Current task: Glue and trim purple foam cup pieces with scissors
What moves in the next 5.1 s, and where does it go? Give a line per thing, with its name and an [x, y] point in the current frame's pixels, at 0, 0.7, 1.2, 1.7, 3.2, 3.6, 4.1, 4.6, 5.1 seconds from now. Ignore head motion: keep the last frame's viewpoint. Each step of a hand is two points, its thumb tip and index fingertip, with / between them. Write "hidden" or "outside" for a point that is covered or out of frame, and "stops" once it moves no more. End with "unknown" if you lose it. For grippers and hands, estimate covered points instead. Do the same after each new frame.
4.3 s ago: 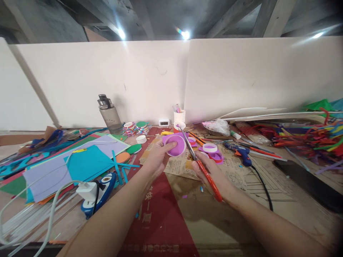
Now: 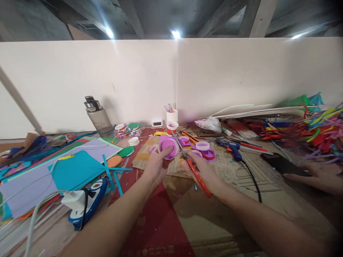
right hand: [181, 164]/[179, 159] [180, 164]/[180, 163] [180, 165]/[182, 165] [180, 166]/[181, 164] [181, 165]/[185, 167] [182, 165]/[186, 168] [182, 165]/[185, 167] [182, 164]/[185, 167] [182, 165]/[183, 166]

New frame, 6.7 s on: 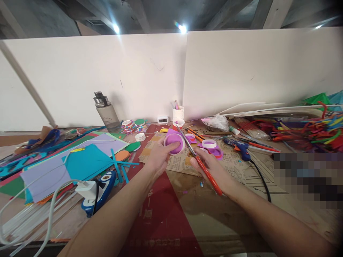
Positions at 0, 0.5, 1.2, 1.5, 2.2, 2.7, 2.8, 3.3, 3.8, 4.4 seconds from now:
purple foam cup piece with white rim: [174, 143] [174, 143] [173, 143] [172, 143] [173, 142] [174, 143] [174, 143] [173, 142] [171, 142] [153, 133]
left hand: [184, 142]/[180, 136] [184, 144]/[181, 136] [182, 145]/[179, 138] [180, 147]/[179, 140] [183, 140]/[177, 138] [184, 143]/[179, 137] [183, 143]/[179, 137] [181, 143]/[179, 137] [179, 142]/[177, 137] [159, 132]/[153, 131]

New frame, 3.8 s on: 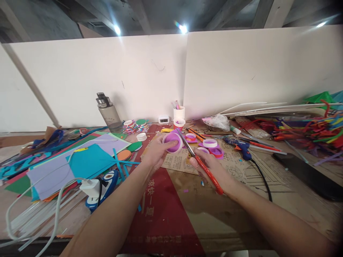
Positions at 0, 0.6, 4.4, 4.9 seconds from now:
purple foam cup piece with white rim: [172, 141] [154, 133] [168, 136] [166, 135]
scissors with red and yellow handles: [198, 159] [195, 162] [196, 168] [196, 168]
left hand: [179, 142]/[178, 136] [160, 132]/[154, 131] [175, 136]/[167, 130] [173, 134]/[166, 131]

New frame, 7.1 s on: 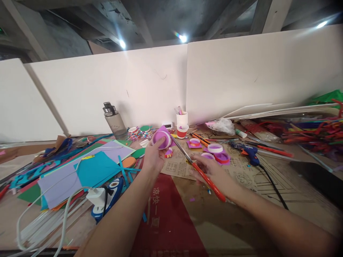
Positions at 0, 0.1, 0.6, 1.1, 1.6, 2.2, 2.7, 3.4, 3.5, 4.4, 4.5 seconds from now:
purple foam cup piece with white rim: [162, 138] [162, 139] [173, 144] [176, 146] stops
left hand: [167, 137]/[161, 136] [168, 137]/[162, 136] [180, 143]/[175, 139] [185, 146]/[180, 140] [185, 146]/[180, 141] [184, 146]/[180, 141] [182, 145]/[178, 140] [186, 145]/[181, 142] stops
right hand: [189, 173]/[189, 172] [189, 173]/[190, 172] [191, 170]/[187, 163] [193, 170]/[190, 165] [193, 169]/[192, 167] [194, 170]/[193, 169] [193, 169]/[190, 168] [190, 167]/[192, 165] [190, 166]/[192, 166] [189, 167]/[188, 163] [189, 167]/[188, 164]

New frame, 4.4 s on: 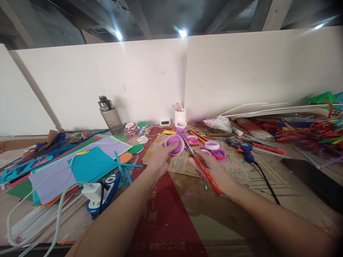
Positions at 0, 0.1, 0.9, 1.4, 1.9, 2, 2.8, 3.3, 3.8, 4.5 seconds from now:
right hand: [186, 162]/[186, 160] [186, 163]/[185, 160] [188, 163]/[190, 163] [188, 164]/[192, 166] [188, 163]/[188, 162] [188, 162]/[187, 161] [187, 163]/[188, 163] stops

